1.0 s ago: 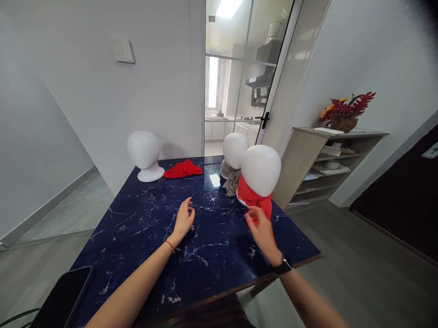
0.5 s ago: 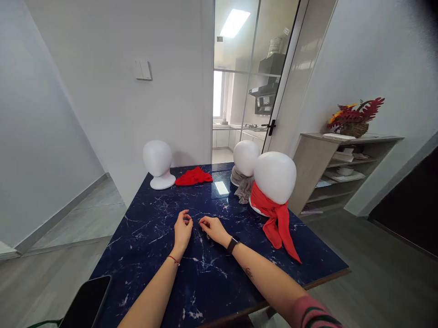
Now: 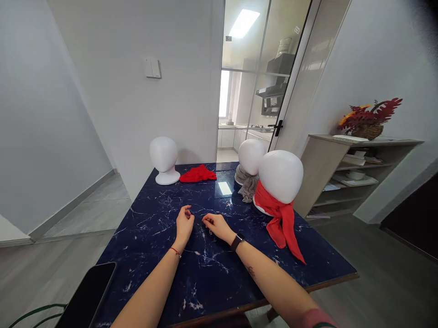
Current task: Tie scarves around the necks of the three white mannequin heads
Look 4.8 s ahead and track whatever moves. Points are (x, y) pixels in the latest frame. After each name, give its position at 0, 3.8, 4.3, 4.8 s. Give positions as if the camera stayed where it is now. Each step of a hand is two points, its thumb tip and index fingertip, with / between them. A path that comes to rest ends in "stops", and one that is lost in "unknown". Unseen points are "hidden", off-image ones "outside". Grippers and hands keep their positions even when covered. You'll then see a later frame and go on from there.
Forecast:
white mannequin head: (164, 159) (193, 193) stops
bright red scarf: (198, 174) (232, 230) stops
left hand: (191, 216)/(191, 207) (203, 219)/(182, 211) (202, 228)/(187, 223) (216, 244)/(221, 244)
right hand: (205, 221)/(202, 223) (242, 209)/(243, 213) unknown

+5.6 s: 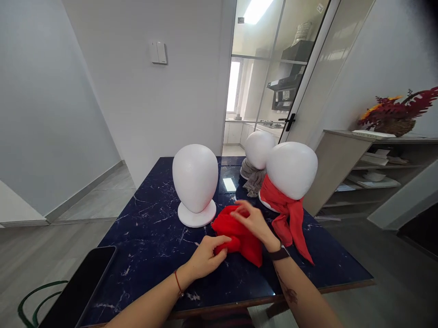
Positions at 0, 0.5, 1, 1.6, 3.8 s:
bright red scarf: (237, 233) (249, 227) (247, 228) (247, 232) (291, 194)
left hand: (226, 250)/(236, 248) (223, 253)/(220, 262) (231, 250)/(225, 217) (226, 256)/(233, 250) (252, 211)/(267, 209)
right hand: (235, 213)/(238, 203) (288, 199)/(283, 199) (254, 204)/(249, 206) unknown

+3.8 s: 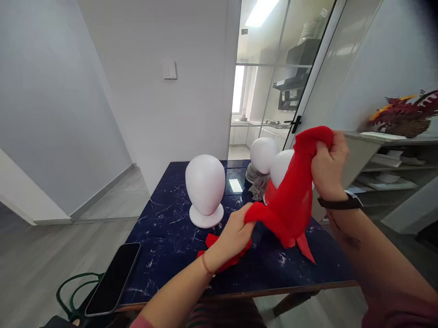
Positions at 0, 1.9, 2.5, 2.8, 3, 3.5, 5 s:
bright red scarf: (287, 202) (236, 235) (242, 225) (242, 229) (241, 235) (233, 242) (219, 243)
left hand: (255, 216)/(268, 215) (146, 199)/(148, 202) (163, 163)/(168, 157) (165, 181)/(172, 177) (172, 192)/(179, 190) (192, 223)/(194, 219) (198, 222)/(197, 222)

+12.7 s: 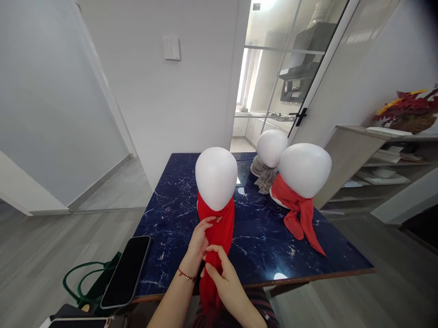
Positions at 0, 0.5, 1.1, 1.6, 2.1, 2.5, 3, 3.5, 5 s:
bright red scarf: (218, 232) (210, 231) (208, 230) (209, 229) (211, 227) (212, 226) (213, 223) (213, 223) (215, 219)
left hand: (213, 225)/(213, 216) (198, 228)/(201, 224) (197, 245)/(200, 231) (185, 236)/(188, 220) (196, 244)/(195, 238) (204, 248)/(207, 239) (203, 232)/(205, 226) (210, 219)/(209, 214) (207, 223)/(210, 217)
right hand: (207, 264)/(205, 252) (205, 235)/(204, 224) (220, 236)/(222, 230) (214, 237)/(215, 239) unknown

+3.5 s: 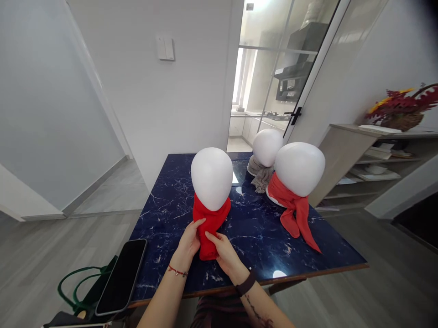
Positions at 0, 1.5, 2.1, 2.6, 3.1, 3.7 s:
bright red scarf: (210, 224) (211, 219) (213, 218) (213, 215) (216, 218) (213, 228)
left hand: (207, 220)/(206, 215) (203, 224)/(207, 218) (197, 212)/(191, 209) (192, 188)/(196, 186) (222, 247)/(235, 238) (212, 223)/(208, 224)
right hand: (206, 232)/(203, 231) (214, 220)/(212, 219) (214, 220)/(212, 216) (216, 225)/(220, 230) unknown

